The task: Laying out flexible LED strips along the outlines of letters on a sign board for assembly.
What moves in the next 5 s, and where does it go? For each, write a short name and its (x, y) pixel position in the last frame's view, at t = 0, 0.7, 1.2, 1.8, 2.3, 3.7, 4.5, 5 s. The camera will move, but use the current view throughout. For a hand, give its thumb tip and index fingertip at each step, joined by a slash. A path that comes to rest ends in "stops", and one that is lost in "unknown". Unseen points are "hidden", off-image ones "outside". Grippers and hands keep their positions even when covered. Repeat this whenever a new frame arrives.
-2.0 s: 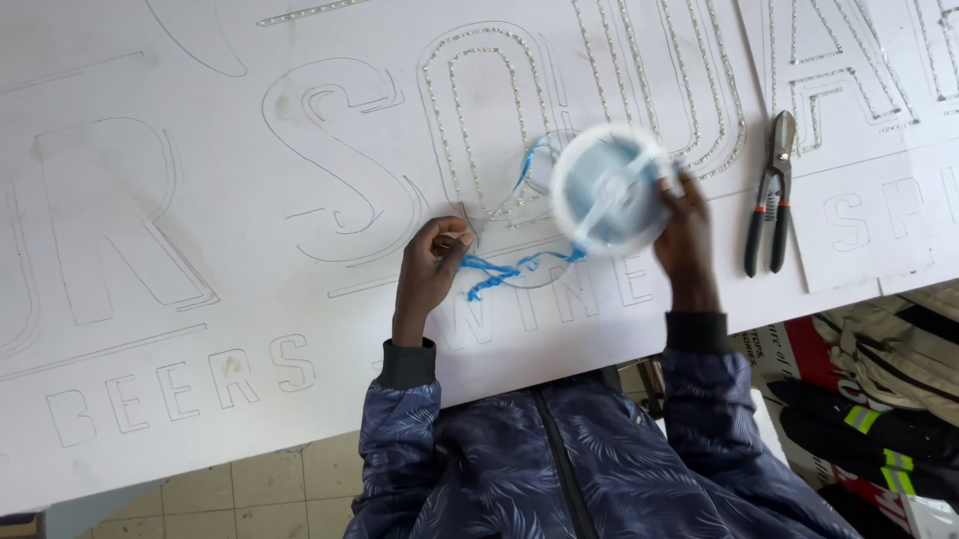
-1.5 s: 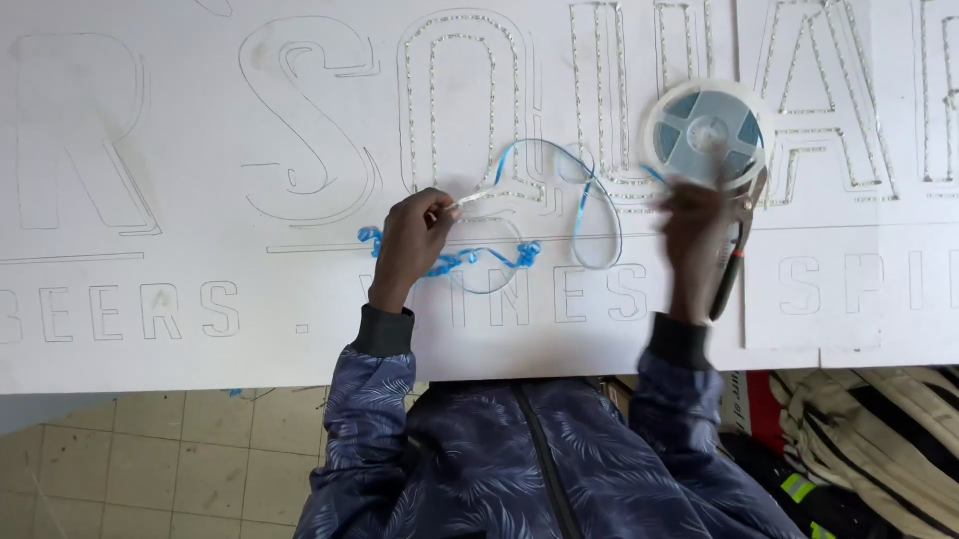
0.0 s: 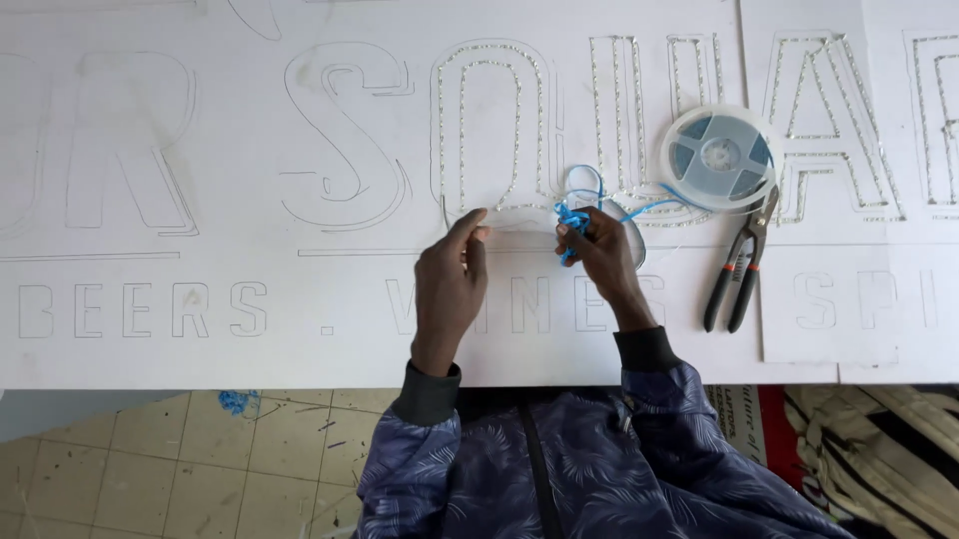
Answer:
flexible LED strip with blue backing: (584, 217) (606, 224) (590, 220) (612, 212) (601, 210) (616, 212) (667, 232) (658, 232)
left hand: (476, 238)/(484, 211) (503, 234)/(506, 230) (501, 226)/(500, 229) (500, 227)/(502, 221) (502, 230)/(502, 228) (526, 224)/(511, 218) (530, 219)/(522, 223) (538, 218)/(523, 220)
right hand: (560, 227)/(559, 224) (689, 213)/(699, 184) (647, 175)/(682, 131) (541, 231)/(535, 229) (545, 226)/(531, 207) (629, 222)/(617, 217) (581, 216)/(573, 197) (576, 226)/(556, 222)

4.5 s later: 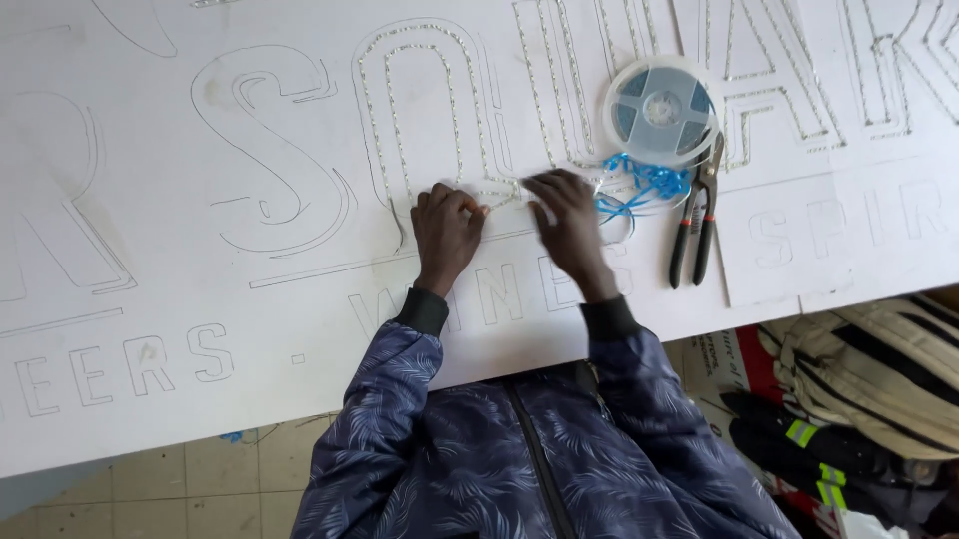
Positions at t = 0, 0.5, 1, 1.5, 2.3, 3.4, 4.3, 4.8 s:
flexible LED strip with blue backing: (620, 202) (612, 204) (614, 205) (623, 204) (640, 212) (633, 206) (626, 192) (605, 188)
left hand: (482, 210)/(475, 214) (490, 208)/(476, 212) (491, 208)/(478, 211) (509, 219)/(512, 213) (522, 239)/(523, 211) (531, 209)/(524, 205) (528, 217)/(536, 209) (517, 206)/(528, 191)
right hand: (533, 199)/(522, 182) (531, 209)/(509, 209) (522, 210)/(511, 215) (532, 204)/(529, 205) (547, 212)/(544, 209) (547, 201)/(546, 198) (534, 195)/(530, 180) (553, 212)/(538, 202)

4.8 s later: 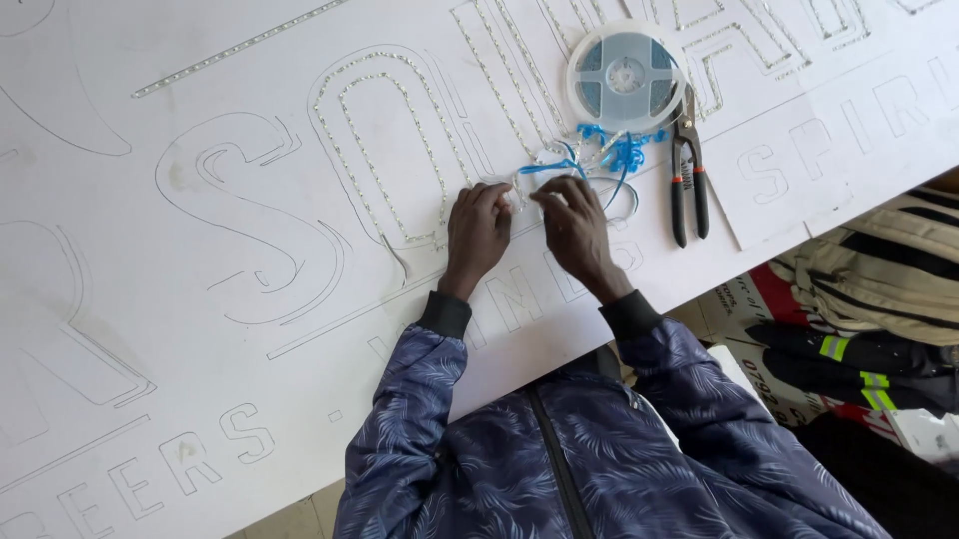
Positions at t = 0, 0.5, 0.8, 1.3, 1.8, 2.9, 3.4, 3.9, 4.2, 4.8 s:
flexible LED strip with blue backing: (587, 165) (585, 172) (578, 168) (571, 166) (479, 102) (465, 77) (470, 84) (466, 80) stops
left hand: (506, 206)/(513, 188) (521, 180)/(516, 171) (523, 174)/(521, 159) (514, 157)/(505, 124) (411, 79)/(362, 12) (490, 129)/(490, 123) (492, 188)/(516, 167) (501, 156)/(494, 161) (495, 159)/(503, 134) (498, 154)/(502, 138)
right hand: (544, 202)/(527, 196) (540, 221)/(521, 207) (540, 224)/(518, 209) (538, 224)/(519, 206) (530, 230)/(521, 207) (509, 219)/(513, 186) (514, 187)/(513, 161) (522, 192)/(510, 172) (522, 191)/(510, 173) (500, 174)/(507, 137)

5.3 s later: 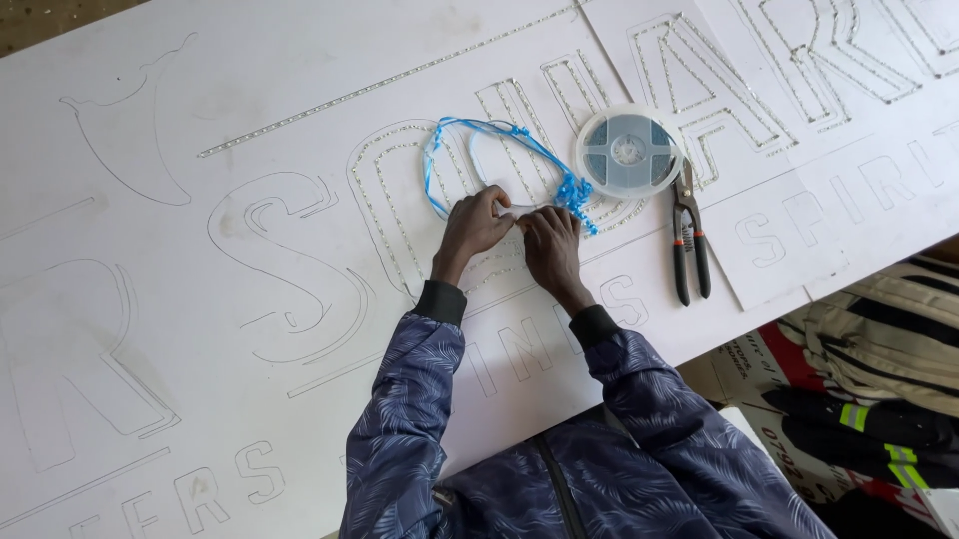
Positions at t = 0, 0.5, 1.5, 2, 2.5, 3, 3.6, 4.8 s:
left hand: (509, 220)/(508, 209) (514, 220)/(507, 212) (511, 226)/(505, 218) (511, 227)/(505, 220) (505, 228)/(505, 216) (502, 225)/(500, 212) (486, 224)/(485, 221) (496, 218)/(494, 211)

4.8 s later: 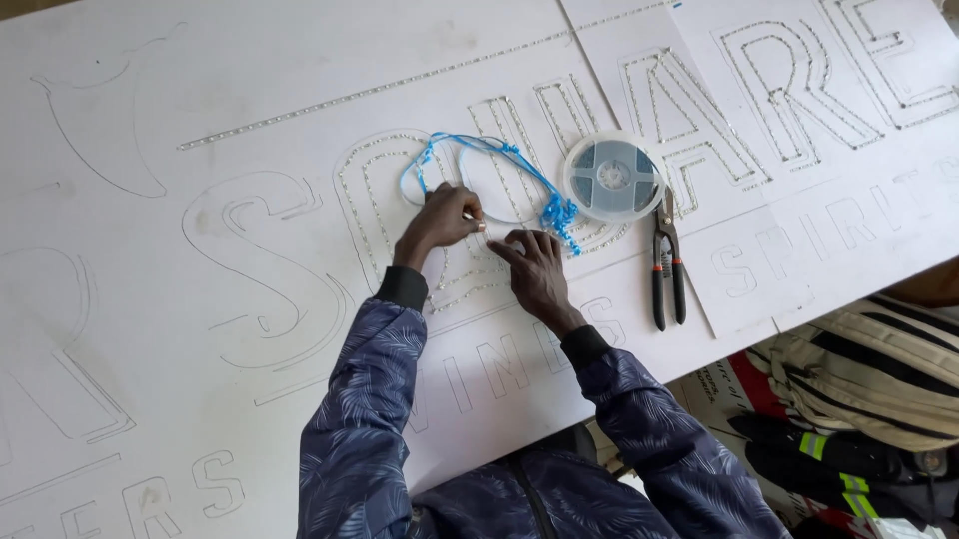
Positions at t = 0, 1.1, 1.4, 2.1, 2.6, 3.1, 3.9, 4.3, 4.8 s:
flexible LED strip with blue backing: (474, 165) (474, 167) (480, 164) (476, 144) (490, 127) (492, 126) (460, 141) (457, 124) (458, 116)
left hand: (483, 229)/(481, 223) (481, 228)/(469, 214) (485, 213)/(476, 199) (484, 208)/(473, 179) (477, 204)/(469, 172) (469, 173)/(467, 162) (438, 101)/(413, 63) (480, 192)/(475, 184) (476, 178)/(470, 173)
right hand: (517, 255)/(491, 247) (514, 256)/(492, 232) (512, 257)/(490, 229) (507, 207)/(500, 205) (535, 193)/(526, 180) (480, 213)/(480, 206) (482, 215)/(484, 216) (483, 220)/(483, 218) (480, 220)/(479, 207)

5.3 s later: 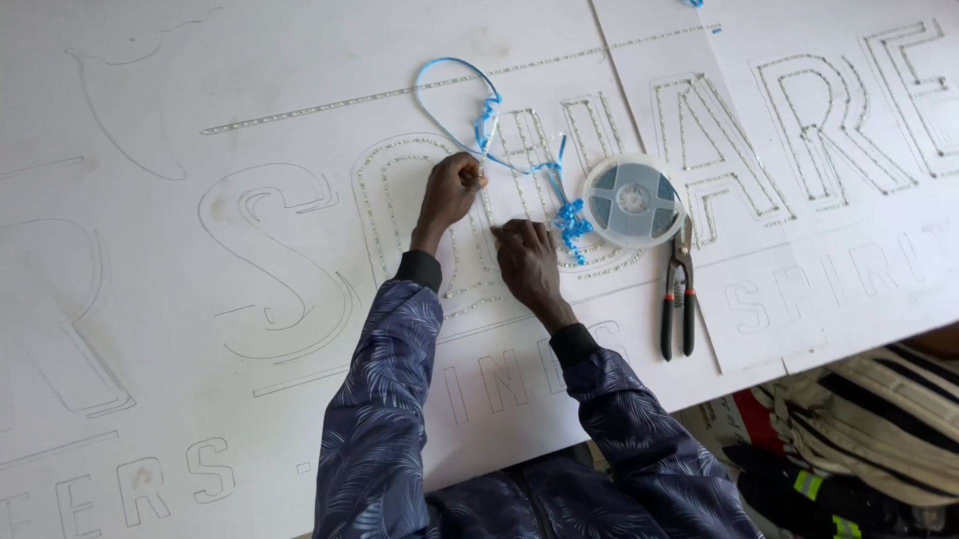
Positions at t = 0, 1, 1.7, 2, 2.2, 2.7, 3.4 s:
left hand: (486, 180)/(481, 174) (486, 178)/(479, 177) (478, 167)/(481, 163) (475, 167)/(481, 160) (475, 163)/(477, 160) (473, 163)/(472, 162) (437, 153)/(451, 140)
right hand: (503, 243)/(493, 231) (482, 246)/(493, 225) (473, 223)/(479, 195) (473, 228)/(478, 199) (475, 223)/(481, 195) stops

